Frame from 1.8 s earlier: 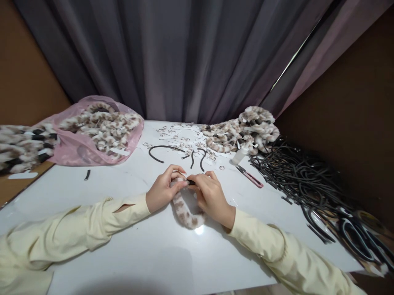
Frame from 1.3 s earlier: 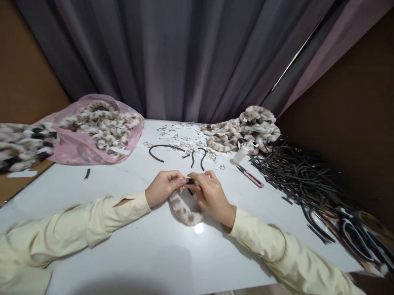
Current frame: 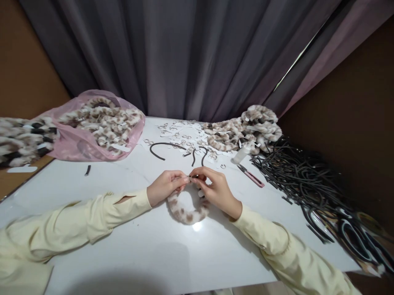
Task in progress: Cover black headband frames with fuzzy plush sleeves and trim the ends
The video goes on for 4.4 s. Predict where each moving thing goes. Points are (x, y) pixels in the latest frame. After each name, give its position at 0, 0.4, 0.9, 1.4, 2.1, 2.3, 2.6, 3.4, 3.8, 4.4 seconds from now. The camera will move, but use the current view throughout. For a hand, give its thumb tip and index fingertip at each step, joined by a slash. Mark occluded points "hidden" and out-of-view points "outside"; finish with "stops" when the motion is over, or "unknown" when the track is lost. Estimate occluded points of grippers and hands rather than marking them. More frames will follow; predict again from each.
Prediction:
spotted plush headband: (185, 215) (186, 217) (186, 219) (183, 217) (183, 226) (183, 224) (183, 222) (187, 237) (188, 210) (186, 206)
left hand: (194, 179)/(186, 186) (194, 181)/(187, 188) (196, 183)/(191, 190) (194, 179)/(182, 185) (194, 189)/(189, 196) (194, 187)/(187, 194) (195, 185)/(187, 192) (191, 205)/(195, 204) (189, 183)/(193, 182) (194, 182)/(189, 192)
right hand: (195, 178)/(191, 179) (193, 183)/(191, 180) (198, 186)/(195, 185) (194, 185)/(190, 183) (193, 185)/(196, 185) (196, 188)/(197, 188) (201, 190)/(200, 196) (198, 199)/(198, 196) (197, 184)/(199, 175) (200, 184)/(193, 177)

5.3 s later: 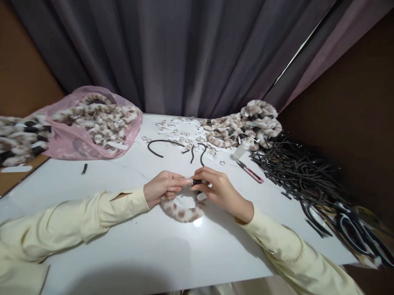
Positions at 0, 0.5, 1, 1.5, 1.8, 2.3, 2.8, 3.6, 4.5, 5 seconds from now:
spotted plush headband: (183, 213) (182, 217) (180, 217) (181, 219) (183, 216) (188, 222) (190, 215) (187, 181) (185, 176) (174, 196)
left hand: (193, 180)/(188, 188) (193, 178)/(187, 186) (191, 179)/(185, 185) (192, 180)/(181, 185) (193, 181)/(183, 188) (190, 193)/(195, 194) (186, 199)/(193, 192) (193, 180)/(192, 187) (190, 185)/(192, 185) (192, 176)/(196, 188)
right hand: (195, 184)/(192, 183) (193, 184)/(190, 182) (193, 183)/(191, 180) (197, 183)/(196, 187) (195, 179)/(196, 179) (195, 189)/(197, 186) (198, 196)/(195, 194) (200, 181)/(198, 174) (198, 182)/(189, 180) (195, 191)/(195, 181)

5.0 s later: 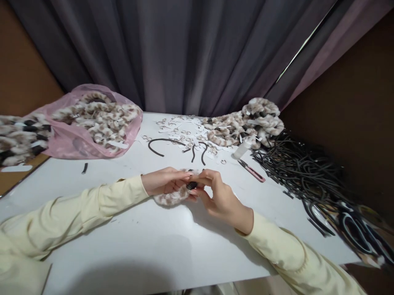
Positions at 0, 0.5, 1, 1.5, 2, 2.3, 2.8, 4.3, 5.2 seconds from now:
left hand: (193, 175)/(197, 188) (197, 194)/(195, 194) (198, 194)/(196, 196) (199, 189)/(196, 192) (186, 191)/(196, 195) (191, 191)/(193, 195) (191, 183)/(191, 193) (196, 179)/(193, 188) (197, 180)/(192, 190)
right hand: (196, 190)/(196, 180) (196, 197)/(190, 185) (196, 198)/(189, 183) (194, 194)/(189, 181) (194, 193)/(191, 179) (194, 192)/(192, 172) (193, 191)/(192, 172) (196, 187)/(201, 190) (197, 189)/(197, 198)

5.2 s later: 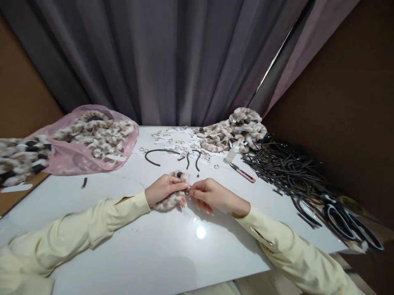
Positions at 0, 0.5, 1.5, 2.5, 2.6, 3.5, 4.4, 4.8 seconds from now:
spotted plush headband: (172, 198) (172, 197) (169, 186) stops
small translucent glue bottle: (231, 155) (231, 155) (210, 163) (201, 168) (201, 169) (202, 169) (202, 170) (206, 167)
left hand: (191, 185)/(188, 195) (191, 183)/(186, 190) (181, 168)/(177, 174) stops
right hand: (192, 193)/(193, 202) (205, 174)/(213, 183) (199, 163)/(207, 166) (192, 168)/(198, 170) (193, 168)/(198, 170) (194, 169)/(198, 170) (195, 169)/(199, 170) (196, 166)/(201, 167)

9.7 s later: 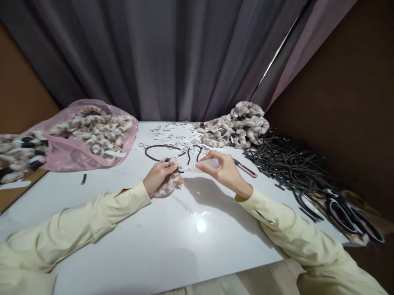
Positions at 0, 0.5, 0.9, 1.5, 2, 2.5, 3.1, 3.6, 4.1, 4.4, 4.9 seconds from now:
spotted plush headband: (169, 184) (169, 184) (169, 184) (169, 184) (169, 185) (169, 184) (170, 186) (171, 183) (169, 172) (170, 174) (174, 179)
small translucent glue bottle: (206, 165) (206, 165) (209, 163) (206, 166) (208, 164) (236, 137) (241, 142) (239, 139) stops
pink-handled thread snips: (245, 168) (245, 168) (245, 168) (245, 168) (245, 168) (245, 168) (245, 168) (245, 165) (214, 138) (202, 164) (206, 170)
left hand: (182, 166)/(180, 170) (182, 165)/(179, 170) (181, 166)/(179, 171) (181, 166)/(179, 171) (180, 166)/(179, 171) (180, 166)/(178, 171) (182, 168)/(181, 172) (183, 166)/(182, 170) (180, 154)/(182, 159) (177, 153)/(183, 157) (182, 160)/(186, 164)
right hand: (197, 164)/(201, 165) (197, 165)/(201, 166) (199, 162)/(203, 164) (197, 164)/(201, 165) (197, 163)/(203, 165) (233, 139)/(230, 139) (228, 150)/(233, 145) (244, 167)/(243, 171) (217, 153)/(216, 154) (205, 172)/(210, 178) (202, 178)/(203, 182)

